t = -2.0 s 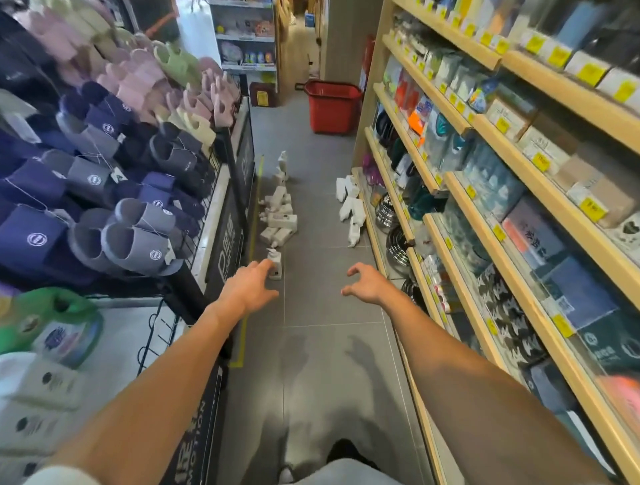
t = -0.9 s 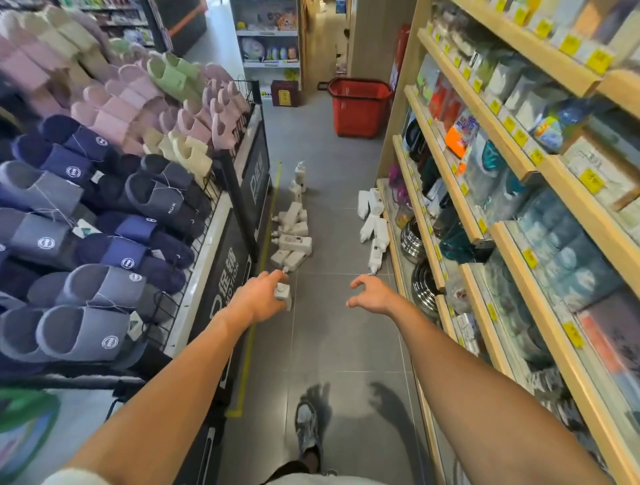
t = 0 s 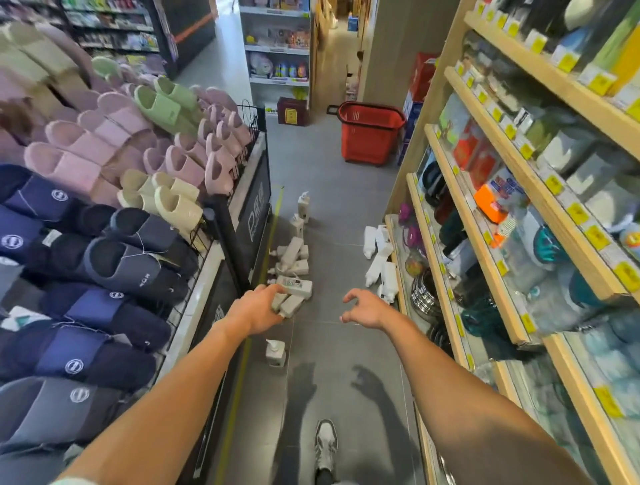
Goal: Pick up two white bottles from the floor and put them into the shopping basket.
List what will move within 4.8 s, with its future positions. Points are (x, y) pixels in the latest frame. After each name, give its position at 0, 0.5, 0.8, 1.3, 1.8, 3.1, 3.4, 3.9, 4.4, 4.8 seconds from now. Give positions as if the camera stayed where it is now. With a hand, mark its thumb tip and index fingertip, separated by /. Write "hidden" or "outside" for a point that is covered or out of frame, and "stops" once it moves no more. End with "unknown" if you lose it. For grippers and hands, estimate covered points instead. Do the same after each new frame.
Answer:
white pump bottle: (275, 353) (275, 353) (275, 353) (275, 353) (275, 353) (277, 348) (275, 351) (271, 306) (264, 233) (262, 226)
white pump bottle: (294, 287) (294, 287) (294, 287) (294, 287) (294, 287) (289, 284) (290, 286) (302, 275) (301, 220) (278, 203)
left hand: (284, 319)/(284, 289) (284, 276)/(280, 252) (272, 250)/(270, 230) (273, 239)/(271, 226) (273, 250)/(266, 242) (286, 344)/(273, 344) (282, 348)/(269, 347) (278, 295)/(264, 305) (269, 223)/(252, 229) (267, 215)/(248, 223)
right hand: (340, 319)/(344, 301) (328, 259)/(328, 247) (316, 241)/(316, 231) (310, 233)/(311, 226) (317, 228)/(316, 225) (288, 291)/(290, 278) (294, 291)/(293, 278) (298, 275)/(303, 266) (299, 219)/(302, 208) (284, 202)/(279, 184)

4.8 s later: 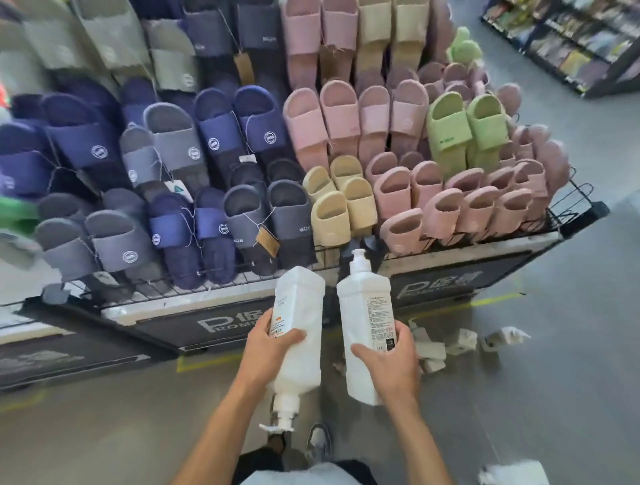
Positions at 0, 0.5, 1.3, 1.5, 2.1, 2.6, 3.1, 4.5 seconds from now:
white pump bottle: (297, 335) (150, 391) outside outside outside outside outside hidden
white pump bottle: (368, 335) (232, 346) outside outside outside outside outside outside
left hand: (304, 337)/(292, 315) (161, 388)/(139, 365) outside outside outside outside outside unknown
right hand: (354, 350)/(385, 327) (222, 369)/(245, 325) outside outside outside outside outside outside

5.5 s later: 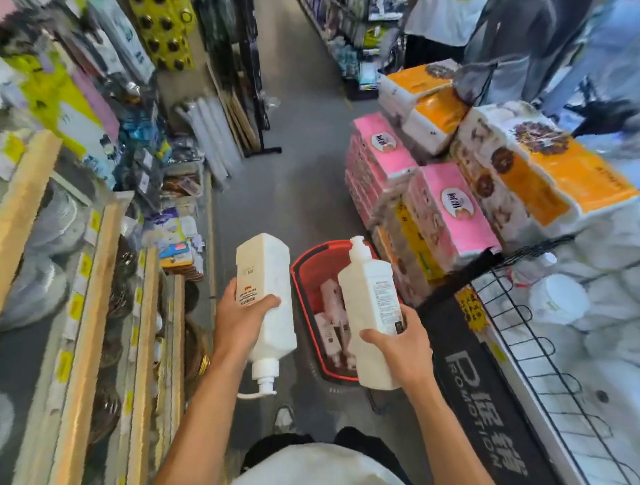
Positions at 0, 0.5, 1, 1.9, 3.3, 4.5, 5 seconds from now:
white pump bottle: (265, 300) (340, 246) (347, 269) (347, 286) hidden hidden hidden
white pump bottle: (373, 321) (432, 287) (393, 297) (349, 320) (363, 296) hidden hidden
left hand: (280, 299)/(258, 281) (346, 251)/(341, 234) (354, 274)/(349, 262) (344, 289)/(347, 283) (465, 340)/(494, 336) unknown
right hand: (363, 334)/(390, 308) (417, 297)/(446, 290) (384, 300)/(405, 300) (351, 322)/(361, 324) (460, 374)/(483, 390) unknown

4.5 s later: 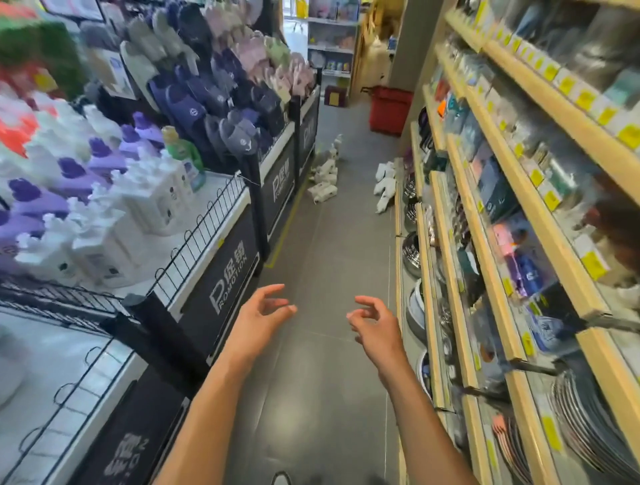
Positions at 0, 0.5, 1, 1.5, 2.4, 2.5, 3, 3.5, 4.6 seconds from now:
left hand: (294, 307)/(286, 286) (298, 229)/(295, 219) (324, 185)/(318, 175) (326, 134)/(322, 128) (336, 103)/(333, 99) (335, 102)/(332, 98) (327, 81)/(325, 78) (331, 79)/(329, 75) (337, 74)/(335, 72)
right hand: (351, 315)/(353, 301) (353, 244)/(358, 237) (364, 198)/(369, 191) (367, 156)/(371, 152) (367, 111)/(369, 108) (364, 111)/(366, 107) (353, 94)/(356, 92) (354, 88)/(357, 86) (356, 80)/(358, 78)

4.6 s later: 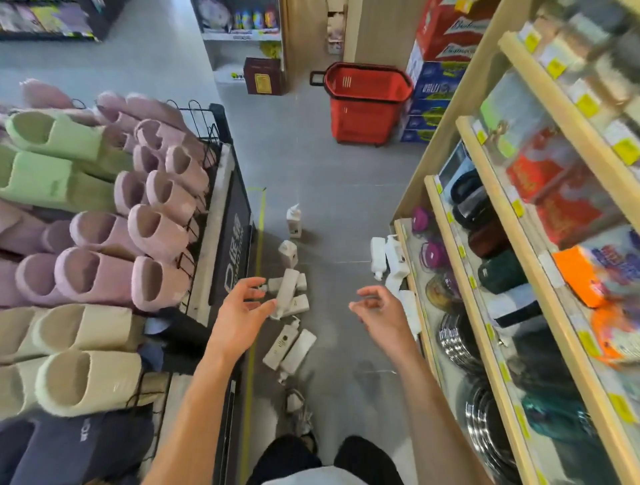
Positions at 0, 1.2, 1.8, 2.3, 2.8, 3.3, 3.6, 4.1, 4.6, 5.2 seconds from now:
white pump bottle: (281, 346) (284, 338) (284, 345) (291, 346) (282, 300) (239, 300) (205, 329) outside outside hidden
white pump bottle: (298, 353) (298, 353) (302, 350) (325, 348) (331, 295) (301, 266) (264, 258) (164, 442) outside hidden
left hand: (275, 299)/(267, 280) (284, 342)/(277, 330) (291, 350)/(279, 330) (298, 345)/(282, 334) (293, 293)/(266, 281) (249, 292)/(206, 286) (222, 314)/(166, 326) outside unknown
right hand: (349, 303)/(355, 295) (292, 348)/(308, 350) (292, 347)/(308, 352) (317, 346)/(332, 346) (319, 301)/(338, 286) (295, 275)/(307, 242) (265, 263)/(259, 236) (165, 482)/(118, 418) outside unknown

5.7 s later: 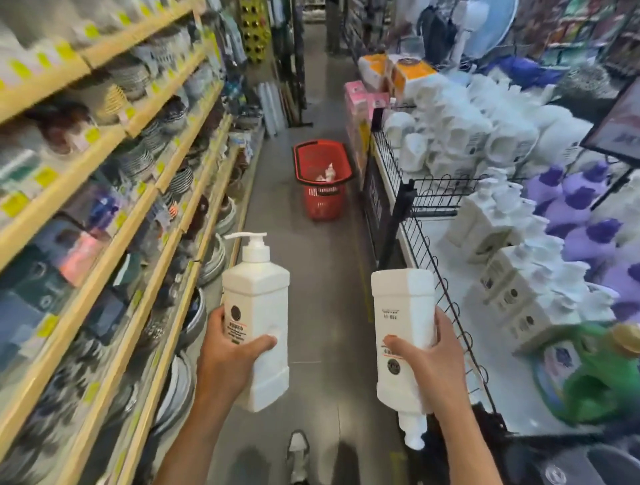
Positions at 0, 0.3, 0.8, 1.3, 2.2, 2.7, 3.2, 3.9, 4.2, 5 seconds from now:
white pump bottle: (256, 332) (241, 269) (241, 205) (245, 161) (234, 109) (232, 88) (229, 77) (261, 64) (276, 61) (316, 78)
white pump bottle: (405, 340) (367, 274) (348, 201) (337, 151) (291, 112) (283, 84) (272, 77) (305, 68) (321, 67) (328, 83)
left hand: (275, 340)/(243, 309) (256, 272)/(229, 254) (256, 207)/(231, 195) (257, 164)/(236, 151) (241, 109)/(227, 105) (239, 88)/(225, 83) (235, 75)/(225, 73) (265, 61)/(261, 61) (280, 60)/(276, 58) (315, 79)/(321, 75)
right hand: (388, 344)/(415, 314) (354, 282)/(373, 252) (338, 207)/(354, 183) (329, 156)/(341, 135) (285, 117)/(294, 100) (278, 87)/(286, 77) (267, 77)/(275, 72) (300, 68)/(312, 64) (315, 66)/(328, 64) (326, 83)/(337, 82)

